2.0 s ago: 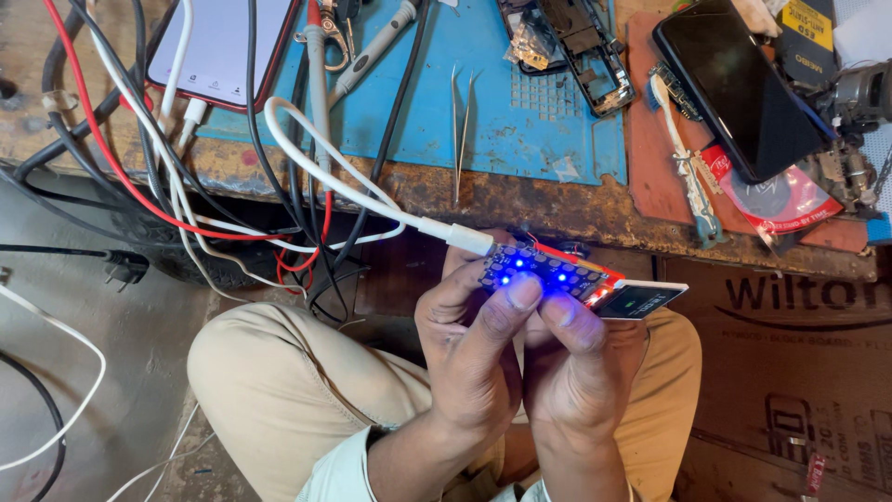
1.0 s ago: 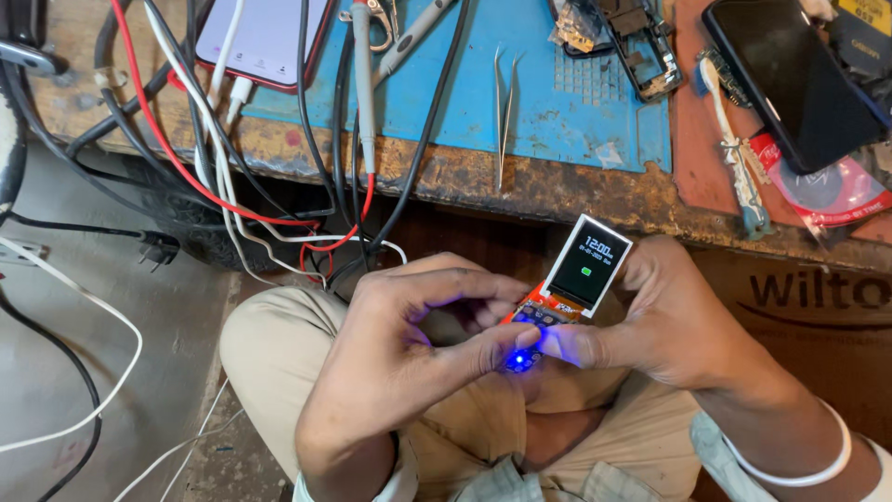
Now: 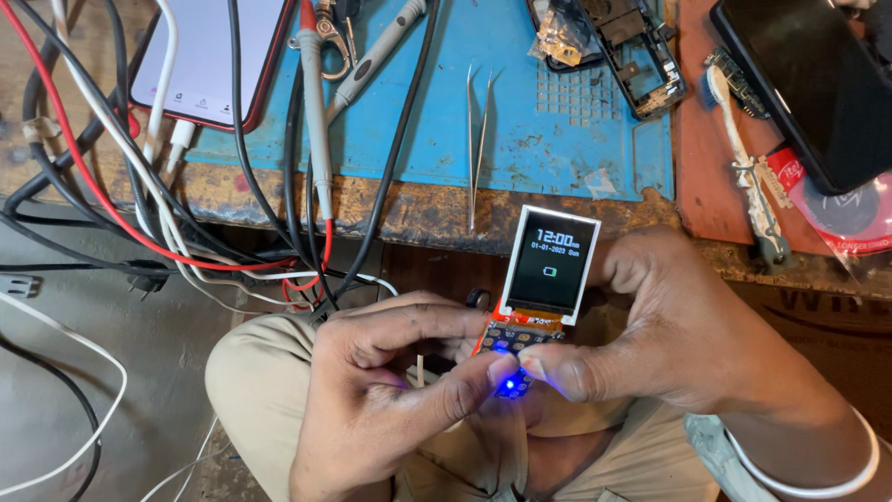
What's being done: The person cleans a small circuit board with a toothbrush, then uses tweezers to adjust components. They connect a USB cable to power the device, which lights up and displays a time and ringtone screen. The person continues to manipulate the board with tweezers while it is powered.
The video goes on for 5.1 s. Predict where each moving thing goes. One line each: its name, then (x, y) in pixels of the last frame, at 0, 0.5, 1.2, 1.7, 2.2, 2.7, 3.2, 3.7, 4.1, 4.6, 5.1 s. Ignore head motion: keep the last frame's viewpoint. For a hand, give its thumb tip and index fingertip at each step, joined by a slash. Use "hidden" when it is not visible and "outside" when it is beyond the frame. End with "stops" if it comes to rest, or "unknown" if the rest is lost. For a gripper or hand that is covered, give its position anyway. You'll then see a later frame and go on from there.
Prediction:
phone circuit board with screen: (534, 310) (401, 259) (387, 214) (427, 191) (422, 201) (437, 215) (464, 234) (543, 268) (531, 243) (513, 229) (500, 223)
curved metal tweezers: (477, 146) (477, 146) (477, 146) (486, 129) (552, 142) (658, 81) (536, 154) (481, 126) (460, 75) (540, 83) (655, 254)
white USB cable: (420, 368) (395, 410) (420, 363) (451, 317) (482, 314) (487, 347) (487, 362) (455, 348) (490, 368) (487, 367) (492, 359)
left hand: (489, 377)/(496, 333) (394, 338)/(380, 298) (399, 281)/(382, 247) (432, 254)/(413, 225) (441, 258)/(417, 233) (453, 274)/(432, 250) (467, 298)/(448, 261) (520, 342)/(509, 299) (512, 307)/(504, 268) (502, 280)/(500, 251) (493, 269)/(494, 246)
right hand: (541, 373)/(515, 326) (639, 257)/(641, 225) (527, 177)/(554, 161) (479, 161)/(511, 143) (541, 161)/(573, 145) (645, 156)/(666, 121) (574, 219)/(513, 170) (668, 37)/(446, 91) outside/(437, 67) (684, 21)/(522, 57) (680, 248)/(689, 206)

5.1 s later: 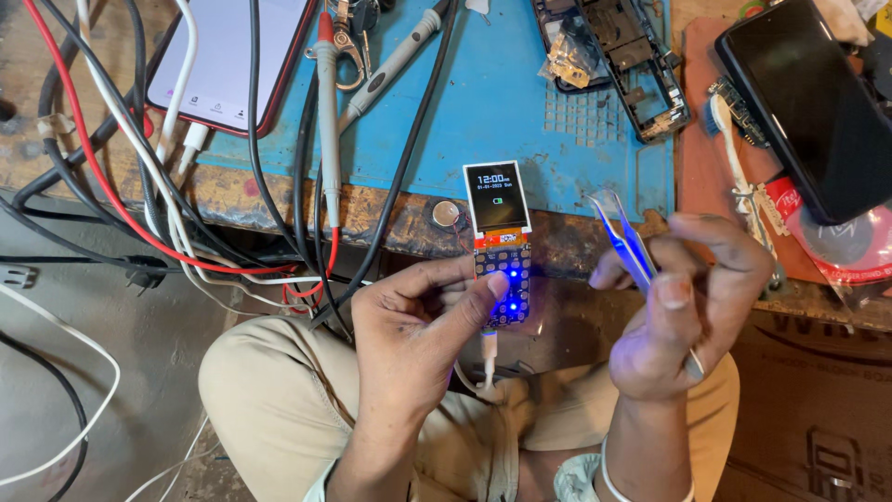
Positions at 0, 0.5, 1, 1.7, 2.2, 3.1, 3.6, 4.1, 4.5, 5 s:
phone circuit board with screen: (499, 243) (497, 261) stops
curved metal tweezers: (645, 279) (638, 312) (602, 336) (599, 372) (596, 359) (582, 347) stops
white USB cable: (488, 374) (477, 397) (473, 396) (475, 393) (476, 393) (474, 390) (473, 389) stops
left hand: (492, 287)/(493, 263) (488, 298)/(487, 280) stops
right hand: (669, 275)/(678, 234) (617, 301)/(643, 268) (570, 321)/(596, 300) (566, 373)/(583, 360) (562, 353)/(580, 345) (554, 350)/(569, 338) stops

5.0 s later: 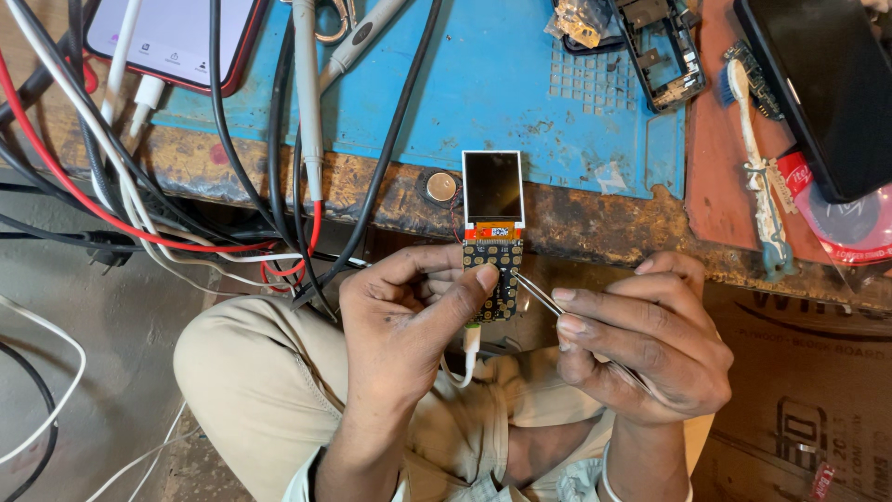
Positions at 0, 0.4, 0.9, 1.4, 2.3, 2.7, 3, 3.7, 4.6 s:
curved metal tweezers: (585, 332) (587, 333) (591, 329) (606, 324) (618, 324) (616, 325) (613, 323) (629, 312) (621, 307)
white USB cable: (468, 371) (468, 371) (472, 371) (480, 355) (482, 350) (479, 354) (480, 354) (477, 357) (475, 359)
left hand: (484, 279)/(479, 258) (484, 279)/(479, 258) (484, 278)/(478, 257) (477, 272)/(469, 247) (473, 268)/(461, 244) (474, 272)/(461, 248) stops
right hand: (554, 338)/(570, 321) (555, 343)/(571, 320) (559, 338)/(574, 321) (574, 323)/(591, 307) (588, 319)/(605, 309) (583, 315)/(601, 309) (581, 323)/(597, 310) (598, 319)/(617, 300) (595, 292)/(615, 286)

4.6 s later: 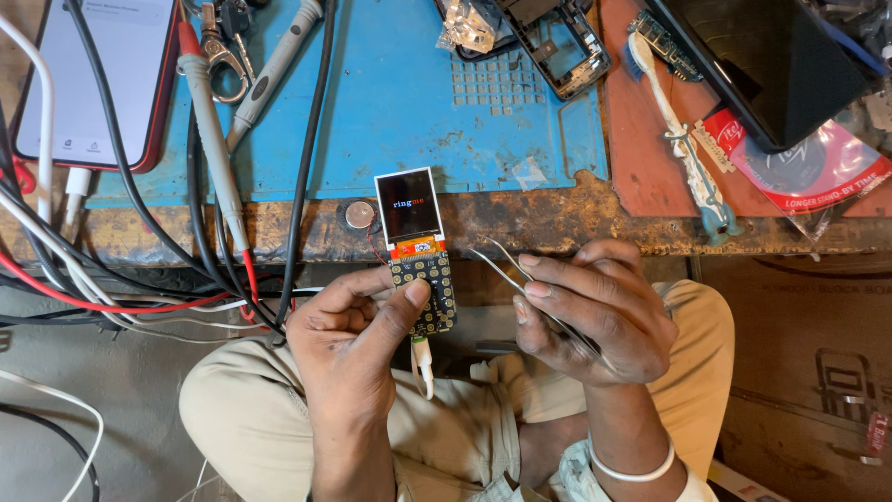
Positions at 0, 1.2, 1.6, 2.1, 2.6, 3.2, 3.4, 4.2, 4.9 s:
curved metal tweezers: (548, 305) (435, 343) (436, 343) (436, 339) (451, 324) (448, 327) stops
white USB cable: (426, 375) (417, 383) stops
right hand: (522, 294)/(539, 286) (403, 329)/(414, 314) (400, 338)/(414, 320) (400, 335)/(418, 315) (416, 326)/(435, 302) (411, 332)/(430, 308) stops

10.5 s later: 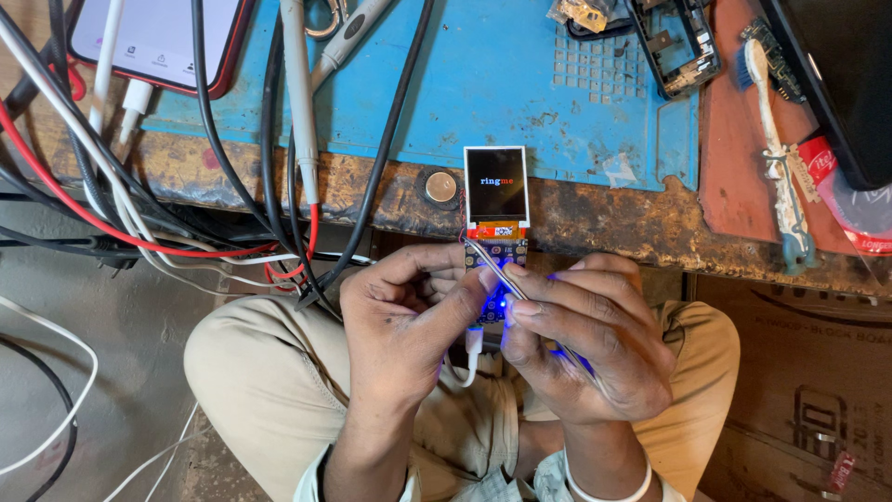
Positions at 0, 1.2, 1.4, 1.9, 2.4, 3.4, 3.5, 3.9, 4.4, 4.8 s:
curved metal tweezers: (544, 318) (543, 319) (544, 320) (546, 328) (551, 325) (597, 352) (593, 351) (603, 337) (599, 338) (590, 339)
white USB cable: (471, 371) (472, 372) (472, 371) (473, 375) (470, 380) (460, 394) (463, 392) (465, 385) (459, 392) (455, 394)
right hand: (505, 312)/(533, 302) (505, 310)/(530, 300) (504, 307)/(529, 300) (512, 307)/(540, 301) (522, 305)/(555, 299) (574, 334)/(597, 314) (569, 337)/(590, 317) (575, 327)/(601, 304) (572, 323)/(599, 301) (568, 323)/(598, 300)

